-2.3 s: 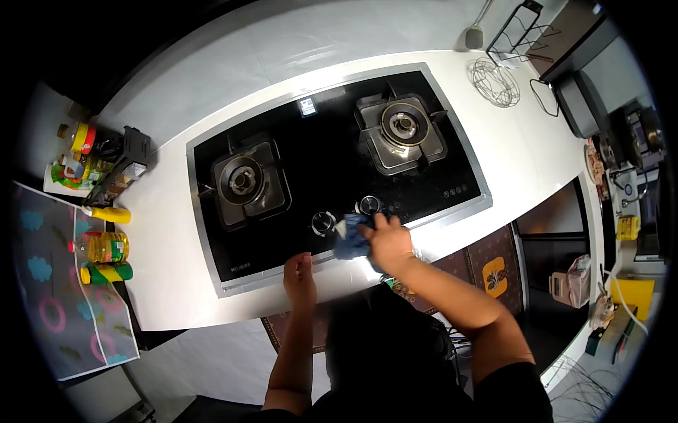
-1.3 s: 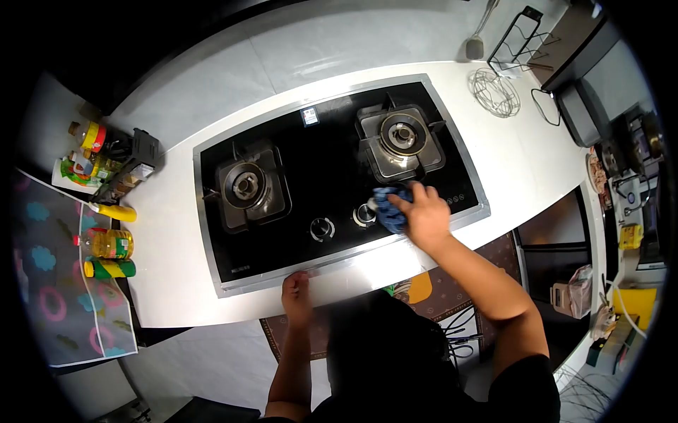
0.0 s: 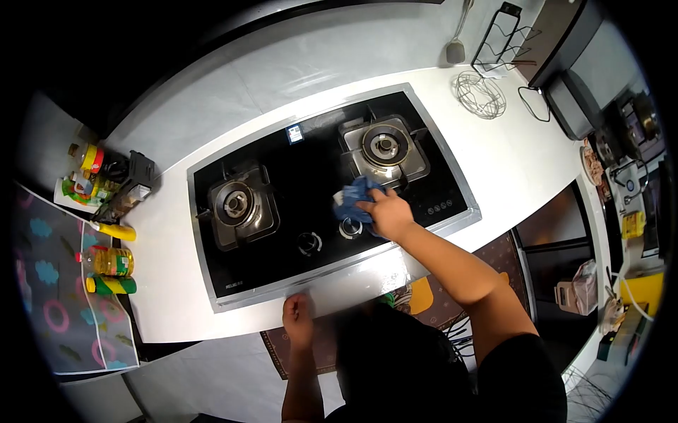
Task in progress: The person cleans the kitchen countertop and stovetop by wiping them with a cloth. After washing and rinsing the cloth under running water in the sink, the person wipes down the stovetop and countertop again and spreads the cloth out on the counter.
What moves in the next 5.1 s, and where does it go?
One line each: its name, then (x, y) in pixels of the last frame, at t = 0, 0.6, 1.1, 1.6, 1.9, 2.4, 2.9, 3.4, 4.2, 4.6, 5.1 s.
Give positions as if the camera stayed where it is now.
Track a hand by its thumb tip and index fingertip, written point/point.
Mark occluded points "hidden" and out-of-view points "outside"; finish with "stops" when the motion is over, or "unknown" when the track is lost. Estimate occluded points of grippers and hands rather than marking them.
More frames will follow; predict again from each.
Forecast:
blue cleaning cloth: (357, 200) (388, 227) (440, 200) (452, 181) (455, 194) (460, 154) (457, 153) (398, 91) (412, 105) (319, 120) (324, 141)
black burner grate: (385, 148) (385, 148) (385, 148) (385, 148) (385, 148) (384, 147) (380, 120) (325, 141) (284, 166) (238, 215) (226, 220)
left hand: (301, 298)/(303, 296) (298, 300)/(299, 298) (329, 287)/(331, 286) (352, 264)/(352, 262) (375, 255)/(374, 254) (416, 179)/(403, 180) (384, 115)/(376, 126) (299, 122)/(304, 127) (227, 177)/(232, 177) (180, 258)/(182, 246) (159, 252)/(166, 242)
right hand: (376, 223)/(360, 206) (384, 241)/(372, 235) (434, 211)/(426, 208) (451, 202)/(443, 185) (450, 221)/(447, 202) (453, 173)/(448, 155) (453, 167)/(447, 154) (388, 96)/(381, 86) (422, 111)/(410, 110) (321, 131)/(307, 128) (331, 147)/(317, 146)

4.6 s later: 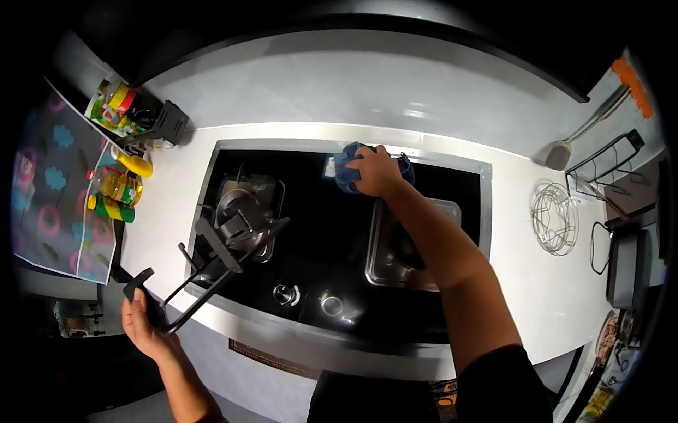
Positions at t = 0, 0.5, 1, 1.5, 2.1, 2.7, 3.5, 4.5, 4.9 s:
blue cleaning cloth: (366, 168) (355, 200) (347, 258) (425, 307) (471, 245) (485, 240) (476, 320) (473, 185) (474, 186)
black burner grate: (208, 266) (200, 257) (218, 251) (271, 240) (319, 240) (399, 230) (422, 237) stops
left hand: (134, 299)/(141, 283) (125, 268)/(136, 256) (145, 257)/(151, 261) (178, 250)/(191, 245) (233, 256)/(244, 245) (354, 250)/(361, 253) (415, 288)/(413, 284) (427, 296)/(414, 298) (409, 287)/(402, 293)
right hand: (361, 183)/(348, 170) (360, 211)/(345, 201) (347, 279)/(335, 262) (409, 320)/(412, 302) (459, 242)/(462, 229) (472, 246)/(473, 234) (462, 336)/(467, 325) (469, 173)/(470, 158) (467, 184)/(468, 163)

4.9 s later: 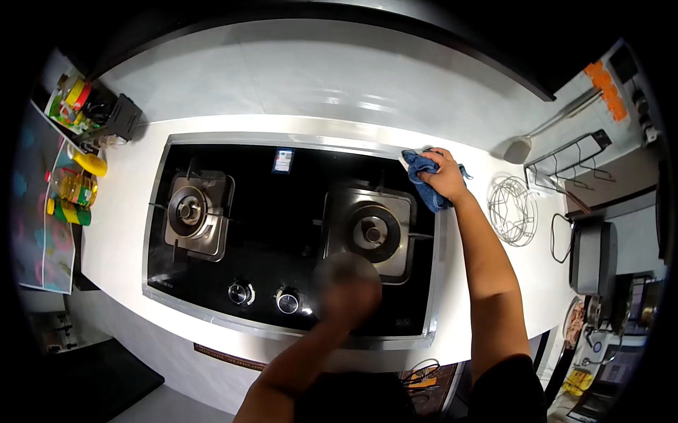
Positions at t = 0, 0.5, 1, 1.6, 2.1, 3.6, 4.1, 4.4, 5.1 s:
blue cleaning cloth: (429, 179) (429, 179) (326, 146) (422, 160) (286, 134) (481, 236) (464, 339) (515, 325) (538, 275)
left hand: (364, 282)/(358, 287) (373, 283)/(363, 289) (336, 353)/(331, 350) (320, 359)/(320, 358) (287, 355)/(291, 361) (322, 378)/(322, 386) (502, 311)/(493, 290) (512, 222)/(487, 213) (495, 233)/(495, 233)
right hand: (422, 177)/(423, 156) (423, 179)/(423, 159) (301, 152)/(293, 137) (423, 170)/(409, 150) (279, 149)/(266, 136) (471, 231)/(480, 214) (436, 353)/(450, 334) (503, 330)/(515, 315) (541, 307)/(544, 300)

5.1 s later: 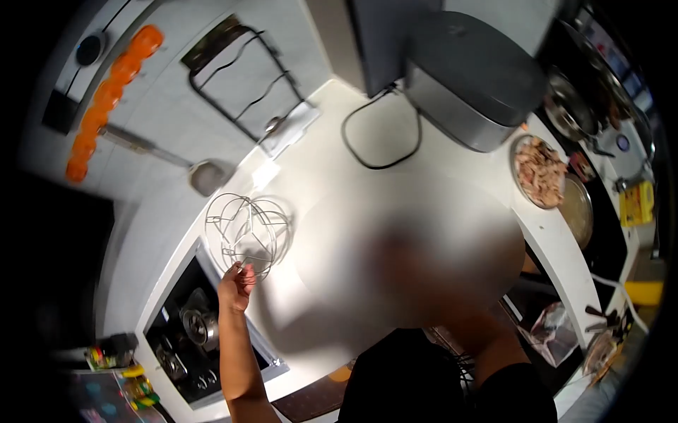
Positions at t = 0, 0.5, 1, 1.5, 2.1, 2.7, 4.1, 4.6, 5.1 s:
blue cleaning cloth: (336, 238) (322, 184) (288, 269) (247, 289) (214, 238) (245, 214) (386, 311) (550, 316) (637, 303)
round wire steamer racks: (244, 235) (206, 286) (171, 334) (174, 363) (190, 370) (179, 362) (319, 164) stops
left hand: (233, 268)/(240, 263) (191, 315)/(195, 306) (170, 358)/(170, 345) (181, 381)/(179, 370) (196, 390)/(196, 381) (188, 380)/(184, 365) (300, 203)/(292, 201) (501, 298)/(500, 293) (641, 281)/(640, 273)
right hand: (382, 264)/(370, 260) (315, 196)/(306, 175) (300, 284)/(278, 280) (257, 303)/(240, 301) (211, 250)/(198, 239) (243, 225)/(231, 216) (378, 325)/(370, 311) (579, 319)/(577, 304) (641, 316)/(647, 302)

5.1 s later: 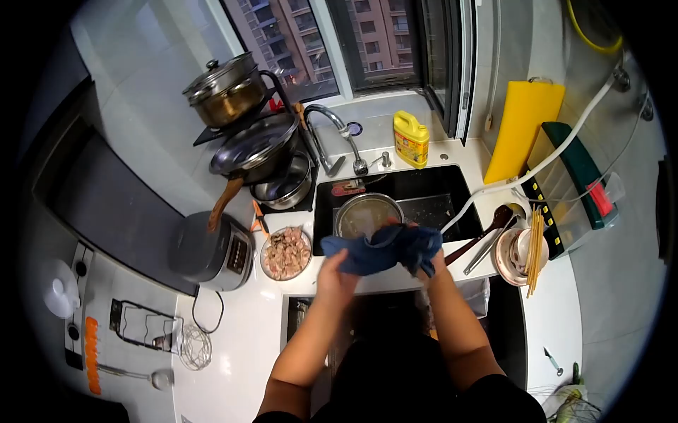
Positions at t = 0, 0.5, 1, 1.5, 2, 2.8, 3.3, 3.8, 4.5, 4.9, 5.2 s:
blue cleaning cloth: (381, 250) (378, 201) (382, 186) (361, 185) (354, 182) (354, 196) (341, 214) (342, 224) (353, 205) (357, 199) (340, 199)
stainless steel basin: (369, 219) (369, 219) (369, 219) (369, 219) (369, 219) (369, 219) (370, 224) (369, 232) (366, 234) (359, 238) (351, 226)
left hand: (339, 248)/(351, 236) (352, 181)/(372, 176) (343, 161)/(338, 153) (341, 187)/(344, 192) (342, 179)/(351, 181) (351, 195)/(353, 195) (331, 209)/(340, 204) (334, 212)/(342, 215) (345, 189)/(354, 193) (349, 182)/(354, 183) (333, 185)/(343, 185)
right hand: (425, 234)/(408, 224) (373, 221)/(374, 198) (390, 182)/(385, 180) (367, 179)/(361, 177) (360, 173)/(368, 170) (360, 184)/(362, 190) (395, 227)/(407, 225) (393, 252)/(394, 251) (388, 244)/(387, 244) (379, 243)/(381, 245) (379, 238)/(380, 240)

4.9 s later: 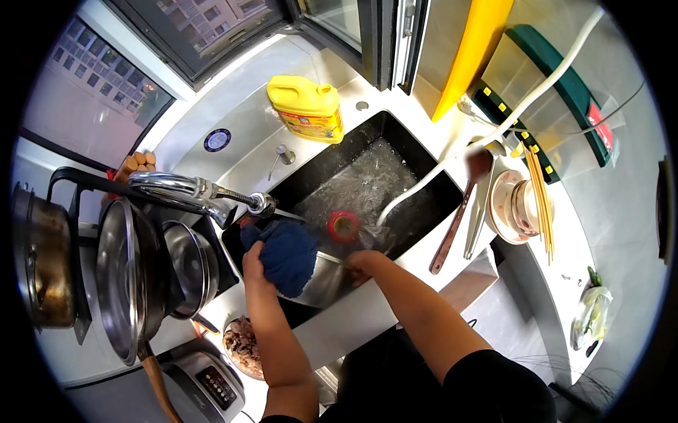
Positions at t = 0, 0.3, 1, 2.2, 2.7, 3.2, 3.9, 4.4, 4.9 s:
blue cleaning cloth: (286, 257) (267, 276) (292, 256) (302, 225) (290, 223) (364, 208) (410, 201) (382, 203) (405, 293)
stainless steel basin: (310, 270) (291, 255) (314, 227) stops
left hand: (261, 241)/(267, 235) (244, 262)/(255, 252) (273, 255)/(282, 247) (285, 214)/(282, 212) (265, 219)/(276, 214) (352, 201)/(350, 195) (405, 207)/(402, 203) (342, 200)/(353, 200) (395, 287)/(382, 263)
right hand: (341, 268)/(345, 269) (334, 257)/(336, 257) (340, 214)/(349, 193) (294, 205)/(292, 211) (287, 218)/(285, 210) (370, 194)/(367, 195) (397, 189)/(382, 198) (407, 188)/(402, 180) (440, 302)/(418, 268)

